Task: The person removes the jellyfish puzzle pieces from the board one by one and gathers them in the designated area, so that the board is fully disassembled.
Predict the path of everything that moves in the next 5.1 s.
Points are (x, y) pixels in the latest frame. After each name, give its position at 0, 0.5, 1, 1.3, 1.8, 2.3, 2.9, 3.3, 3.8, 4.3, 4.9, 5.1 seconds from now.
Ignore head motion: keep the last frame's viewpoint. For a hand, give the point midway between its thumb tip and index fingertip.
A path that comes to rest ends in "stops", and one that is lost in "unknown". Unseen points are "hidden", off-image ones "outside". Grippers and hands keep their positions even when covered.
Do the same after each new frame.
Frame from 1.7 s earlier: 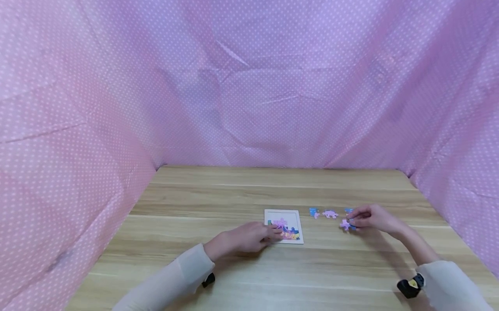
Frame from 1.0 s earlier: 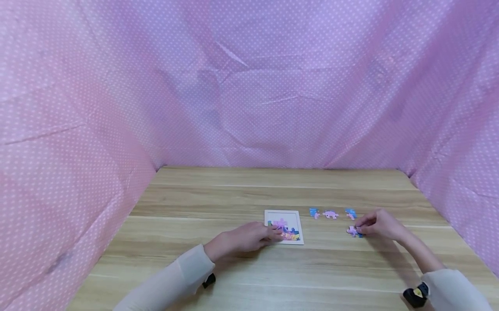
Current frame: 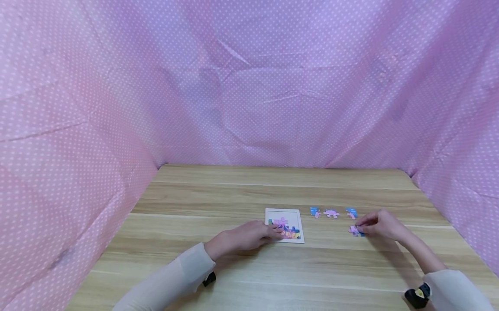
pink and purple cross-shaped puzzle piece: (283, 225) (283, 225) (283, 225) (283, 225) (283, 225) (283, 225) (283, 225) (283, 225) (284, 224) (286, 218) (301, 215) (307, 215)
right hand: (361, 231) (360, 223) (347, 218) (336, 217) (312, 217) (289, 221) (282, 225) (282, 225) (282, 223) (284, 220) (300, 214) (307, 213)

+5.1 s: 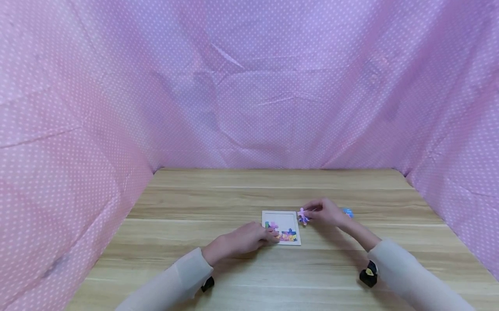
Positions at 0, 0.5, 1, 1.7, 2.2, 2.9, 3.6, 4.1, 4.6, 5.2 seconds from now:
pink and purple cross-shaped puzzle piece: (302, 216) (321, 221) (330, 228) stops
right hand: (303, 214) (323, 220) (332, 229) (333, 229) (324, 219) (296, 219) (271, 222) (269, 226) stops

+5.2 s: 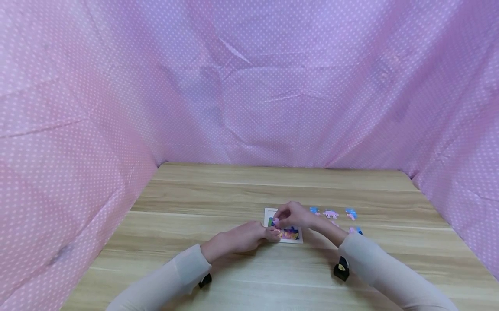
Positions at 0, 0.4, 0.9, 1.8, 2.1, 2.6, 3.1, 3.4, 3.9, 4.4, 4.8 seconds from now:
green and pink puzzle piece: (274, 222) (282, 216) (300, 216) (316, 227) (316, 227) (317, 229) stops
right hand: (275, 225) (283, 218) (301, 217) (318, 228) (317, 228) (319, 229) (320, 230) (320, 226) (301, 225) (293, 231) (293, 234)

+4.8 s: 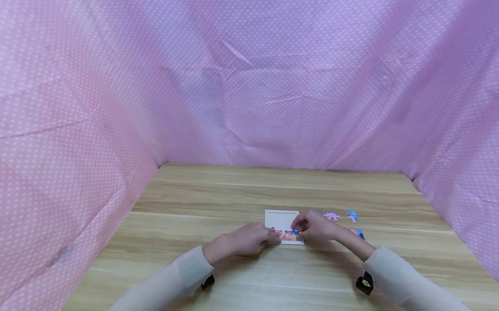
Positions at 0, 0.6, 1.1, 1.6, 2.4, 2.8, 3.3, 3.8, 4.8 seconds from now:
yellow and blue corner puzzle piece: (294, 235) (294, 235) (294, 234) (296, 234) (315, 234) (332, 237) (348, 245) (356, 249) (357, 250)
right hand: (294, 236) (295, 237) (295, 236) (298, 233) (317, 231) (332, 232) (350, 241) (358, 246) (358, 242)

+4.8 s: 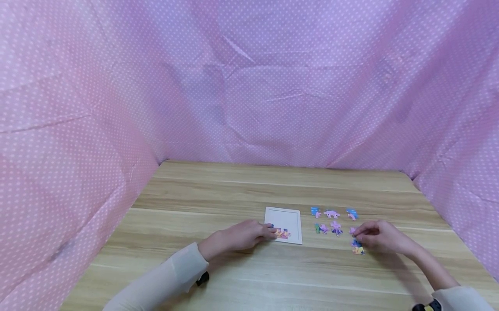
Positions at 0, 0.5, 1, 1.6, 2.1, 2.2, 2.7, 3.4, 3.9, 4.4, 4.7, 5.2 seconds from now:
orange and pink puzzle piece: (283, 233) (283, 233) (283, 233) (283, 233) (283, 233) (283, 233) (283, 233) (282, 232) (282, 233) (285, 232) (289, 230) (312, 224)
right hand: (357, 240) (343, 227) (320, 224) (297, 225) (286, 231) (285, 233) (283, 235) (284, 234) (283, 235) (288, 234) (292, 233) (313, 227)

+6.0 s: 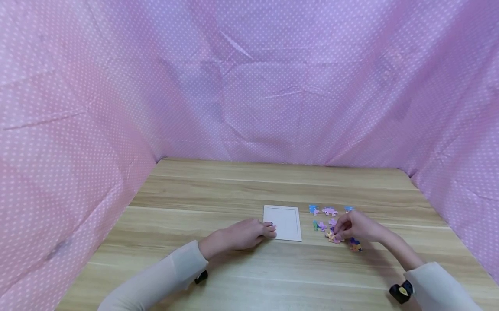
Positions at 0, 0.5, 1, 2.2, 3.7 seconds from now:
right hand: (336, 240) (336, 241) (332, 231) (279, 221) (268, 230)

